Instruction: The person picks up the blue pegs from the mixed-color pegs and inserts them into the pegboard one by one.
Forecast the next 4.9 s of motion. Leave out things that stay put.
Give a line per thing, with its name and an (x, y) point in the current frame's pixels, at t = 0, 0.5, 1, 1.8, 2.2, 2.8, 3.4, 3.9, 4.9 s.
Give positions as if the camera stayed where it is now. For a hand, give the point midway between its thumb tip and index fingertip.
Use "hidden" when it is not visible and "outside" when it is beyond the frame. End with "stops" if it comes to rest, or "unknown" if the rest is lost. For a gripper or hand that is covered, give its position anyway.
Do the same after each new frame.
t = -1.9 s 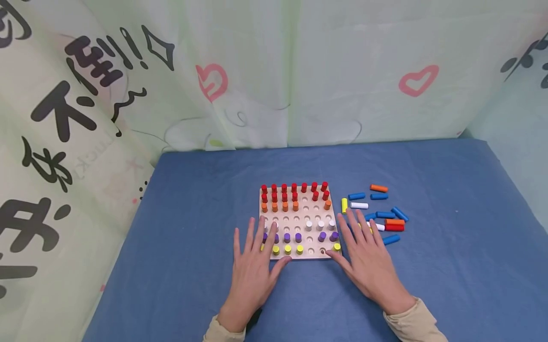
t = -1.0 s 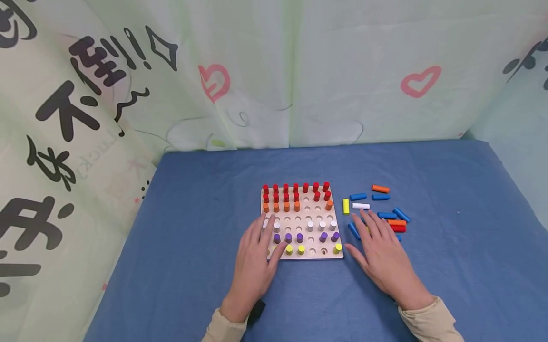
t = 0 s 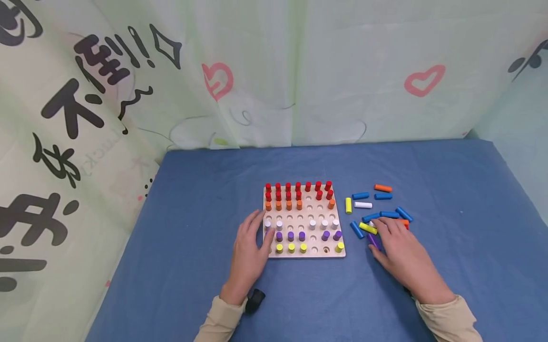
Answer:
blue peg: (394, 240) (394, 240) (394, 240) (394, 240) (390, 241) (391, 240) (387, 235) (380, 231) (364, 224)
left hand: (278, 220) (275, 215) (271, 214) (270, 212) (271, 216) stops
right hand: (375, 234) (381, 235) (390, 237) (392, 244) (390, 243) (390, 244) (387, 238) (379, 233) (363, 226)

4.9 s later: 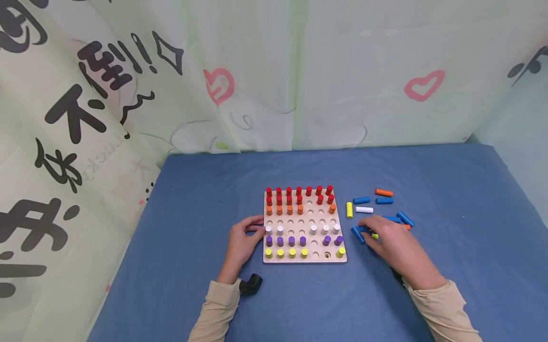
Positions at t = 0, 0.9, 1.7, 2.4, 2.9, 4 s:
blue peg: (366, 229) (352, 222) (339, 218) (327, 215) (318, 215) (300, 215)
right hand: (364, 230) (353, 224) (340, 220) (330, 219) (322, 217) (304, 217)

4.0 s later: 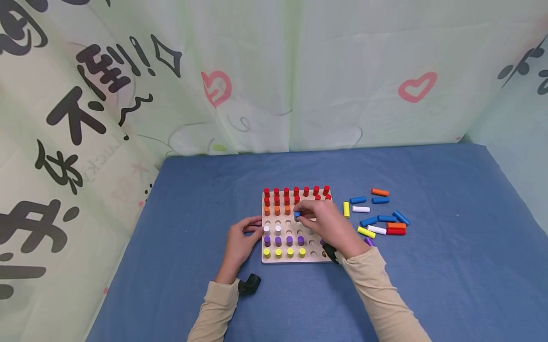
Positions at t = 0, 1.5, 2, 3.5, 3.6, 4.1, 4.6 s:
blue peg: (298, 215) (280, 213) (275, 213) (267, 218) stops
right hand: (302, 217) (285, 214) (280, 215) (273, 218) stops

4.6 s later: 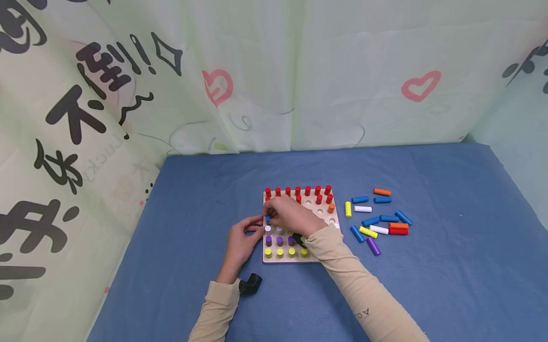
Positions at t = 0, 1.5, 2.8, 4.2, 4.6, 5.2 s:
right hand: (273, 220) (288, 220) (314, 212) (338, 215) (343, 216) (351, 220)

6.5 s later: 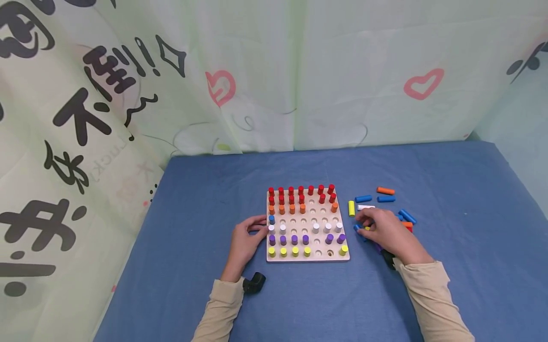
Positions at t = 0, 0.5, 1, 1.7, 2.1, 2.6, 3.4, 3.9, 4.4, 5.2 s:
blue peg: (359, 230) (357, 229) (355, 229) (356, 222) (357, 219) (355, 216) (351, 210) (347, 207) (339, 208) (325, 208)
right hand: (360, 226) (358, 228) (356, 228) (358, 221) (358, 220) (357, 217) (353, 212) (347, 211) (339, 210) (325, 211)

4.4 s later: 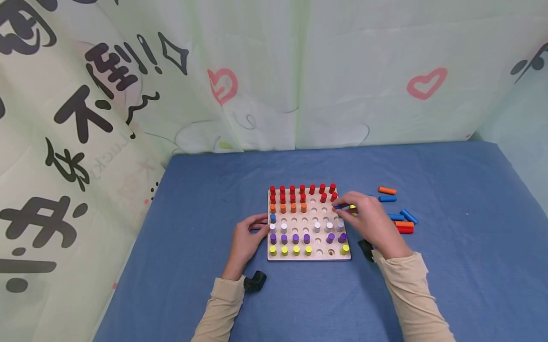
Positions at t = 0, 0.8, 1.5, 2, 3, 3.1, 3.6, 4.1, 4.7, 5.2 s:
blue peg: (340, 207) (326, 207) (316, 208) (310, 208) (297, 209) (295, 209) (291, 210) (287, 211) (284, 214) (283, 215)
right hand: (340, 210) (326, 210) (318, 211) (311, 210) (299, 211) (298, 211) (294, 212) (291, 213) (287, 215) (286, 216)

